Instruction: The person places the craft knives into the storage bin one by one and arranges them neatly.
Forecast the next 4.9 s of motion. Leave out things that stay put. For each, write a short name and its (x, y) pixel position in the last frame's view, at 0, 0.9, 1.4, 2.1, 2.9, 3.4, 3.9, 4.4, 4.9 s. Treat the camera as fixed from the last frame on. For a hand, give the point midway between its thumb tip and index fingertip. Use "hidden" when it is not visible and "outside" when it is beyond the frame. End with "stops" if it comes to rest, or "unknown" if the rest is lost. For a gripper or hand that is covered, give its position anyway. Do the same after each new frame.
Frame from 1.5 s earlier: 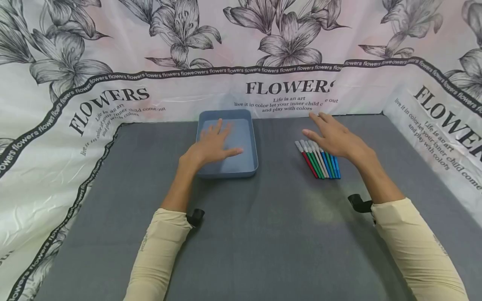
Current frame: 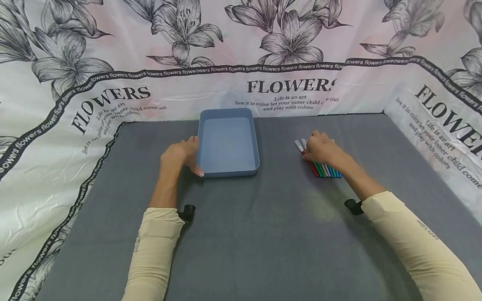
red craft knife: (307, 159) (283, 146) (238, 145) (208, 156) (203, 160) stops
right hand: (310, 158) (288, 148) (244, 146) (214, 149) (209, 154) (214, 156) (231, 144) (286, 140) (316, 151)

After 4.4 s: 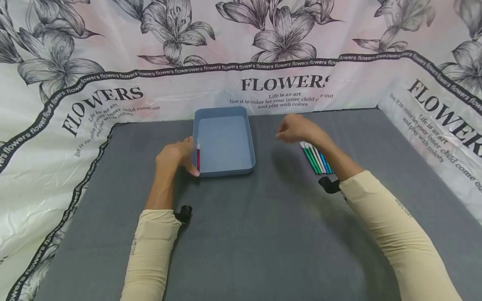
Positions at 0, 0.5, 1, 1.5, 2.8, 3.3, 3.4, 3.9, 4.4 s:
green craft knife: (308, 156) (308, 156) (308, 156) (306, 155) (269, 144) (222, 149) (215, 152) (204, 157) (202, 159)
right hand: (280, 138) (311, 148) (311, 154) (309, 151) (278, 144) (229, 149) (222, 152) (209, 152) (209, 153)

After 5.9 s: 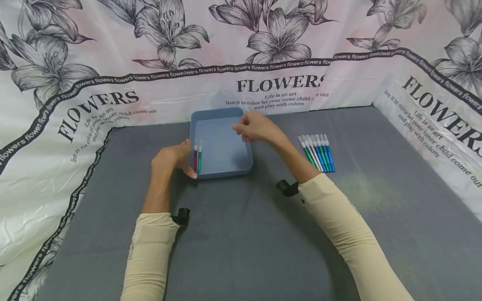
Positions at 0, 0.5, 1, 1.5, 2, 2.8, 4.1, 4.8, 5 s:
green craft knife: (307, 154) (307, 154) (307, 154) (307, 154) (307, 154) (307, 157) (230, 149) (209, 158) (202, 160)
right hand: (240, 133) (270, 129) (301, 145) (312, 157) (312, 155) (310, 155) (239, 147) (215, 157) (209, 159)

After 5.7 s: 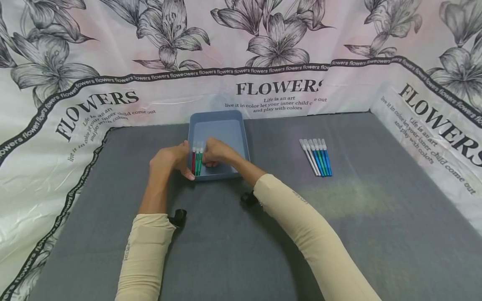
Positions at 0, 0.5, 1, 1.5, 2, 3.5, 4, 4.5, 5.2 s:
silver craft knife: (308, 157) (308, 157) (308, 157) (308, 157) (308, 158) (244, 148) (216, 157) (204, 160) (204, 160)
right hand: (209, 162) (217, 154) (269, 145) (311, 153) (313, 155) (255, 149) (224, 155) (212, 160) (215, 161)

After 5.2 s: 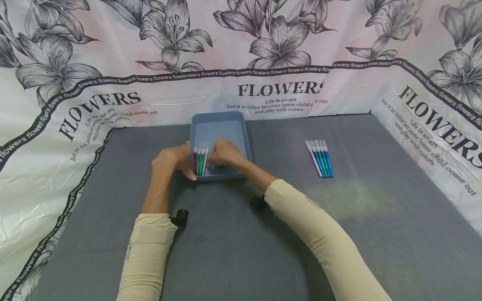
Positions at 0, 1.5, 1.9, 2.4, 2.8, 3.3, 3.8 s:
silver craft knife: (313, 159) (313, 159) (311, 158) (311, 157) (296, 151) (259, 149) (224, 155)
right hand: (217, 162) (318, 154) (317, 156) (317, 155) (304, 153) (270, 149) (233, 152)

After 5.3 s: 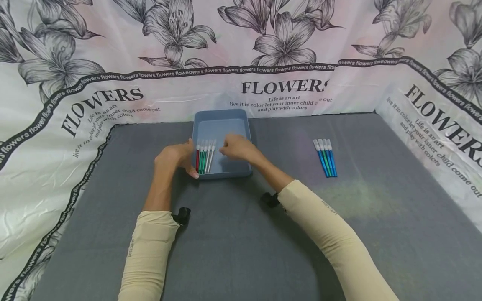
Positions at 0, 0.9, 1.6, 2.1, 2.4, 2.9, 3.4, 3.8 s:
blue craft knife: (321, 158) (321, 158) (320, 157) (320, 158) (318, 158) (318, 158) (312, 155) (296, 150)
right hand: (230, 153) (317, 154) (326, 157) (325, 160) (323, 158) (322, 157) (321, 154) (304, 153)

